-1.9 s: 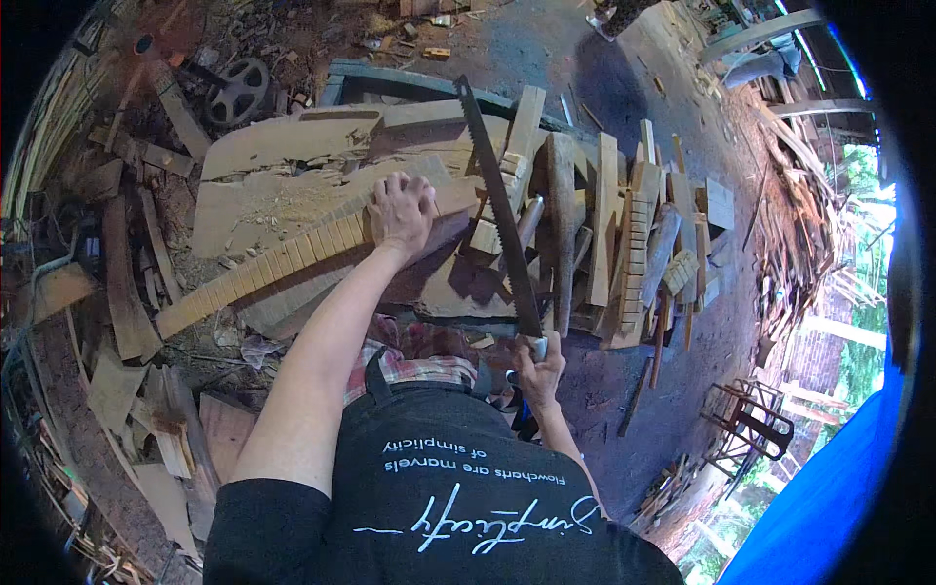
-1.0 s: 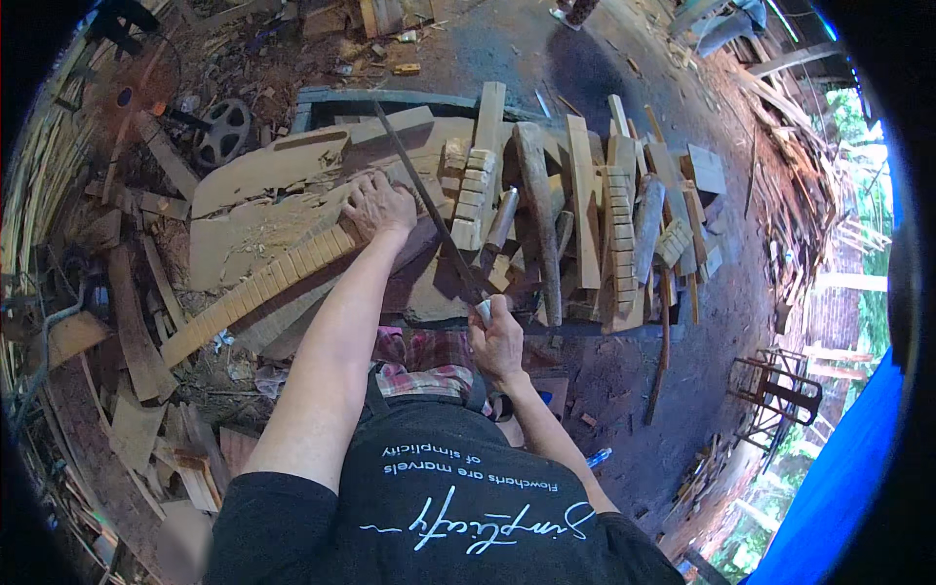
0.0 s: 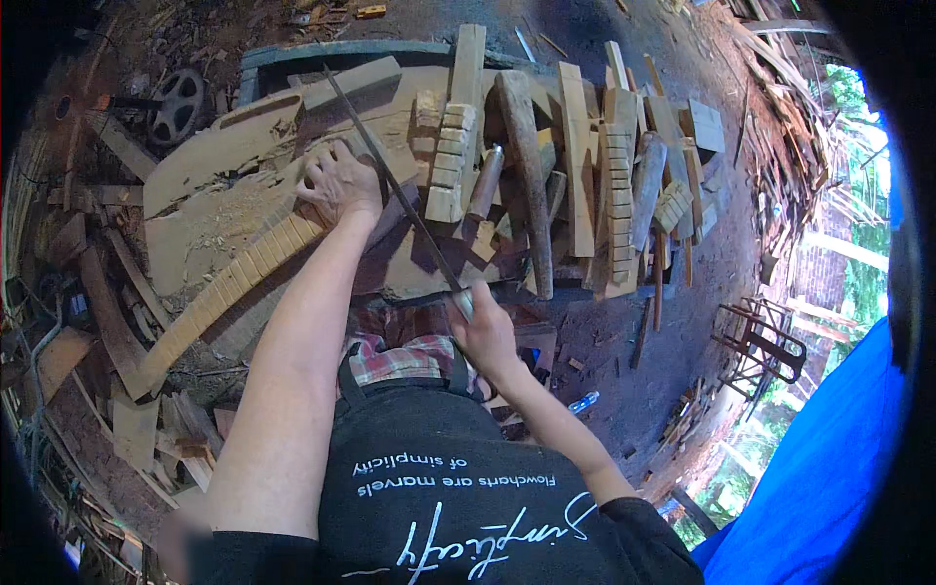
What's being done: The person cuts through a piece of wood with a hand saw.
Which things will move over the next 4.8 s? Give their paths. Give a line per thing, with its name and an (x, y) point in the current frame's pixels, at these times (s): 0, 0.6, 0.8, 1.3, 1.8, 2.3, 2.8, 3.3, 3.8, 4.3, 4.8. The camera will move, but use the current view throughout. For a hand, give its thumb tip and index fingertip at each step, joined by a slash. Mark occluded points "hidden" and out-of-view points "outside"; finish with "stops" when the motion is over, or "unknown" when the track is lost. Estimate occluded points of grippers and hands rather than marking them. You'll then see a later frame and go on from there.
hand saw: (402, 200) (382, 161) (415, 215) (408, 204) (395, 184) (380, 152) (378, 144) (376, 144) (385, 165) (393, 188) (405, 201)
right hand: (448, 295)/(462, 287) (431, 259)/(448, 252) (464, 315)/(479, 306) (461, 303)/(475, 297) (447, 287)/(461, 279) (431, 258)/(447, 243) (431, 246)/(447, 223) (431, 255)/(450, 247) (434, 272)/(451, 261) (443, 297)/(460, 288) (450, 309)/(464, 298)

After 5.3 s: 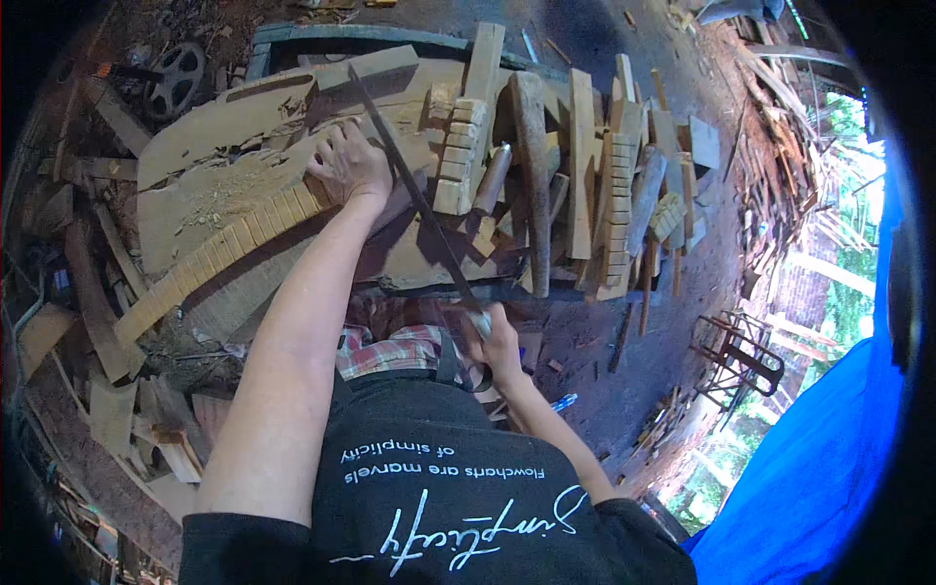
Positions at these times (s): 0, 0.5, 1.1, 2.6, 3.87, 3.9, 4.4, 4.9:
hand saw: (420, 202) (504, 195) (464, 201) (374, 211) (351, 177) (360, 191) (364, 196) (370, 206)
long curved wood piece with saw notches: (266, 222) (257, 227) (249, 227) (318, 174) (318, 178) (316, 176) (312, 177) (309, 179)
left hand: (360, 133)/(354, 127) (333, 143)/(332, 139) (285, 232)/(253, 200) (323, 177)/(318, 165) (333, 191)/(320, 176) (330, 191)/(318, 177) stops
right hand: (467, 323)/(480, 312) (512, 337)/(526, 340) (492, 335)/(508, 335) (438, 322)/(453, 309) (400, 261)/(414, 253) (408, 276)/(423, 267) (423, 298)/(435, 287) (431, 310)/(445, 301)

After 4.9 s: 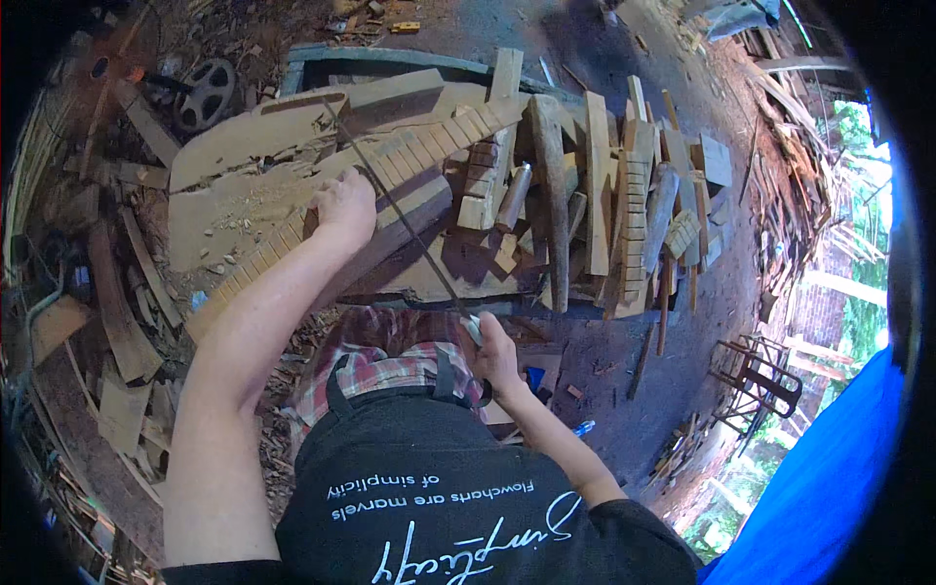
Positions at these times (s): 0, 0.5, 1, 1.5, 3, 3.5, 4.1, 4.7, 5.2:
hand saw: (401, 218) (405, 216) (401, 207) (388, 177) (409, 200) (406, 199) (391, 161) (387, 167) (399, 166)
long curved wood piece with saw notches: (342, 190) (346, 192) (345, 193) (348, 192) (354, 187) (350, 188) (355, 182) (352, 185) (358, 174)
left hand: (357, 201)/(350, 188) (363, 203)/(352, 189) (359, 198)/(355, 185) (371, 203)/(359, 190) (370, 198)/(355, 180) stops
right hand: (456, 321)/(470, 313) (457, 319)/(468, 309) (450, 303)/(465, 293) (440, 279)/(455, 266) (462, 303)/(476, 297) (456, 292)/(476, 284) (437, 254)/(457, 246) (436, 263)/(456, 255) (445, 262)/(462, 254)

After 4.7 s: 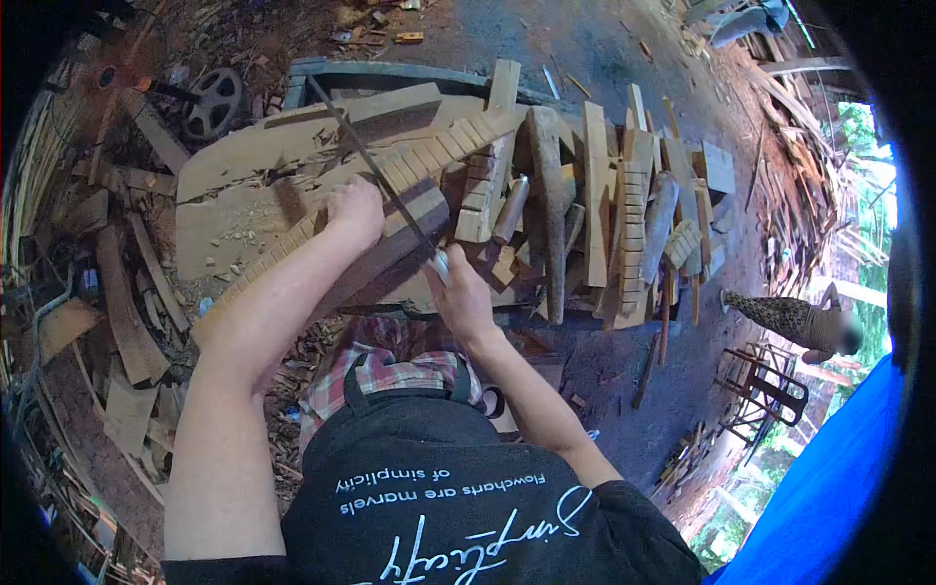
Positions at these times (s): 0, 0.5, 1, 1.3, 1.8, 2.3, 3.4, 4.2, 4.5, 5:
hand saw: (382, 180) (393, 180) (415, 170) (412, 200) (412, 201) (391, 155) (412, 205) (447, 207) (428, 202) (424, 196)
left hand: (366, 209)/(350, 196) (367, 202)/(364, 194) (383, 210)/(367, 177) (384, 208)/(367, 168) (378, 198)/(366, 184) (380, 202)/(369, 191) (384, 206)/(368, 189) (387, 204)/(369, 185) (378, 197)/(373, 176) (379, 195)/(375, 173)
right hand: (430, 274)/(449, 266) (439, 273)/(455, 265) (466, 296)/(481, 292) (459, 306)/(478, 302) (462, 307)/(480, 308) (432, 256)/(450, 252) (461, 301)/(473, 293) (496, 331)/(513, 328) (486, 305)/(503, 303) (474, 292)/(488, 284)

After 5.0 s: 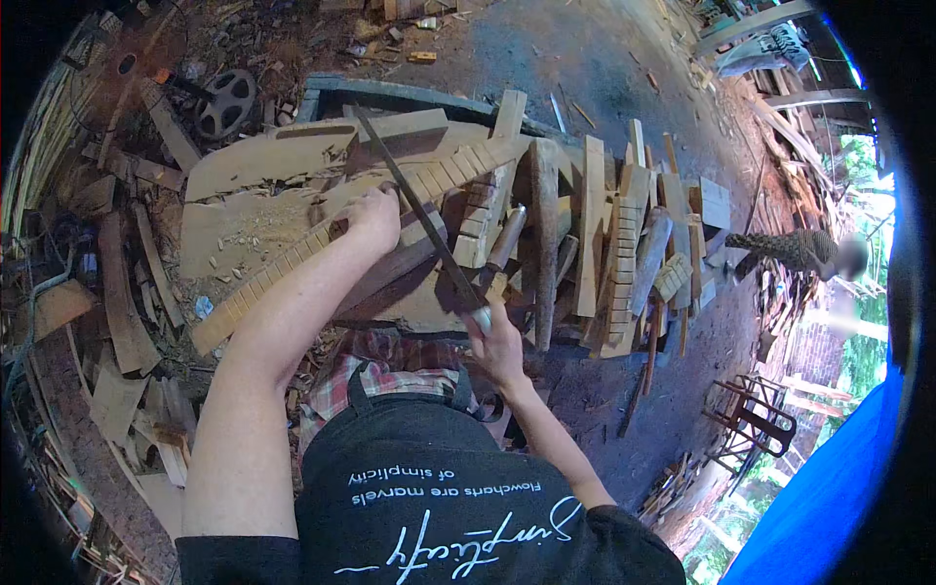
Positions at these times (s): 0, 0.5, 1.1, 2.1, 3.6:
hand saw: (426, 222) (410, 188) (429, 184) (414, 209) (400, 218)
left hand: (384, 217)/(381, 195) (387, 225)/(381, 206) (386, 234)/(381, 215) (365, 249)/(343, 213) (361, 234)/(346, 219)
right hand: (467, 317)/(481, 311) (452, 281)/(467, 277) (479, 288)/(495, 286) (459, 306)/(471, 300) (433, 315)/(454, 304)

